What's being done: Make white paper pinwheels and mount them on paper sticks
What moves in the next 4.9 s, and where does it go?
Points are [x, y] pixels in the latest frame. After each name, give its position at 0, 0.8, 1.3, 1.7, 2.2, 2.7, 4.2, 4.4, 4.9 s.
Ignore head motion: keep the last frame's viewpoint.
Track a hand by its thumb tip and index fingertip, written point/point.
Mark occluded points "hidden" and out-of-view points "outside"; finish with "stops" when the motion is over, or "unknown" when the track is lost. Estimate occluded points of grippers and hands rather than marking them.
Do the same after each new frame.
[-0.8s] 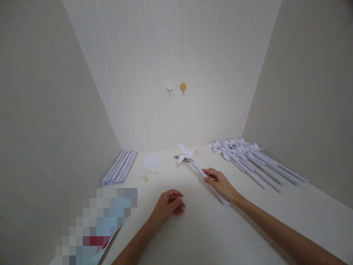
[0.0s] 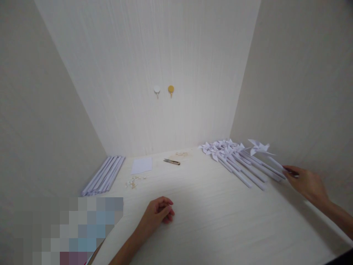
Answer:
white paper pinwheel on a stick: [274, 161] [268, 166] [269, 166] [268, 166] [268, 166] [268, 166] [243, 155] stops
left hand: [174, 206]/[172, 206] [175, 206]/[172, 206] [175, 206]/[172, 206] [175, 206]/[172, 207] [175, 206]/[172, 207] [175, 206]/[172, 207] [150, 163]/[142, 158] stops
right hand: [283, 172]/[282, 168] [277, 173]/[276, 170] [278, 172]/[277, 169] [277, 171]/[276, 169] [278, 171]/[277, 171] [278, 171]/[278, 169] [172, 184]/[176, 188] stops

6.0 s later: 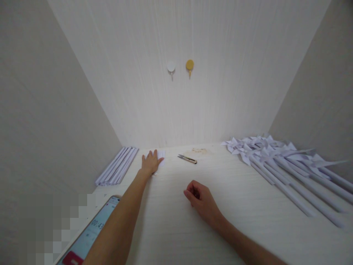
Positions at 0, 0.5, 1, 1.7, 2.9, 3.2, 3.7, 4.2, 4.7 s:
square white paper sheet: [159, 156] [159, 156] [159, 156] [159, 157] [155, 153] [164, 152] [172, 189] [182, 193] [180, 196]
left hand: [162, 157]/[155, 151] [162, 157]/[156, 151] [162, 156]/[158, 150] [160, 156]/[157, 155] [155, 145]/[156, 146] [162, 145]/[162, 147] [169, 185]/[172, 188] [166, 190]/[179, 192] [171, 191]/[171, 200]
right hand: [185, 191]/[188, 196] [185, 191]/[188, 196] [185, 192]/[188, 196] [184, 192]/[187, 196] [184, 192]/[188, 196] [186, 189]/[189, 193] [183, 198]/[186, 189] [185, 198]/[193, 204] [180, 201]/[190, 204]

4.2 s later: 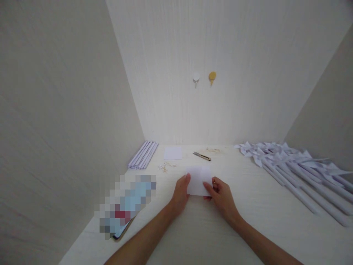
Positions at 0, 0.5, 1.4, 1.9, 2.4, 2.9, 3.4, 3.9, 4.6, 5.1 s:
left hand: [189, 174]/[197, 178] [192, 177]/[191, 185] [189, 189]/[196, 181] [192, 178]/[192, 180] [189, 175]/[190, 179] [196, 186]/[196, 179] [193, 180]/[188, 168] [195, 179]/[193, 180] stops
right hand: [203, 183]/[210, 189] [200, 184]/[207, 189] [206, 181]/[207, 177] [212, 174]/[208, 178] [208, 176]/[206, 181] [210, 176]/[207, 177] [202, 187]/[210, 180] [204, 181]/[203, 179] [208, 180]/[206, 186] [206, 191]/[206, 192]

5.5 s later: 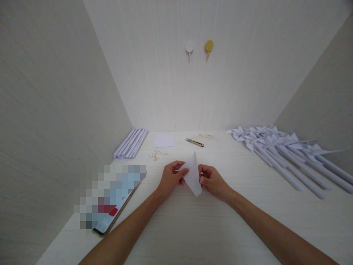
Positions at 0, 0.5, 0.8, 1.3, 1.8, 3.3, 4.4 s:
square white paper sheet: [192, 174] [191, 181] [190, 177] [187, 174] [195, 163] [195, 159] [195, 164]
left hand: [190, 168]/[188, 166] [195, 173]/[191, 169] [190, 171]/[188, 163] [183, 165]/[180, 157] [187, 166]/[185, 165] [184, 164]/[184, 169] [190, 170]/[186, 173]
right hand: [199, 180]/[201, 179] [193, 177]/[198, 176] [192, 188]/[194, 157] [192, 181]/[194, 176] [200, 165]/[200, 167] [205, 162]/[207, 165] [205, 161]/[209, 166]

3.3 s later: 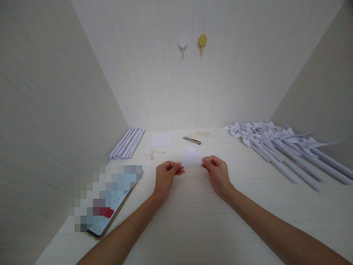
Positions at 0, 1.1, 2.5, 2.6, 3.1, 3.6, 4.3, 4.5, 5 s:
square white paper sheet: [191, 157] [191, 162] [190, 174] [191, 174] [191, 174] [191, 174] [188, 174] [190, 174] [191, 193]
left hand: [181, 162]/[181, 167] [187, 168]/[183, 172] [188, 170]/[187, 174] [188, 170]/[187, 174] [188, 170]/[186, 174] [188, 171]/[185, 175] [186, 168]/[182, 172] [188, 170]/[185, 174] [187, 170]/[189, 172]
right hand: [202, 159]/[204, 163] [202, 158]/[206, 164] [201, 161]/[201, 161] [200, 160]/[201, 161] [201, 161]/[202, 162] [201, 161]/[202, 163] [198, 160]/[196, 165] [192, 166]/[191, 171] [186, 181]/[186, 187]

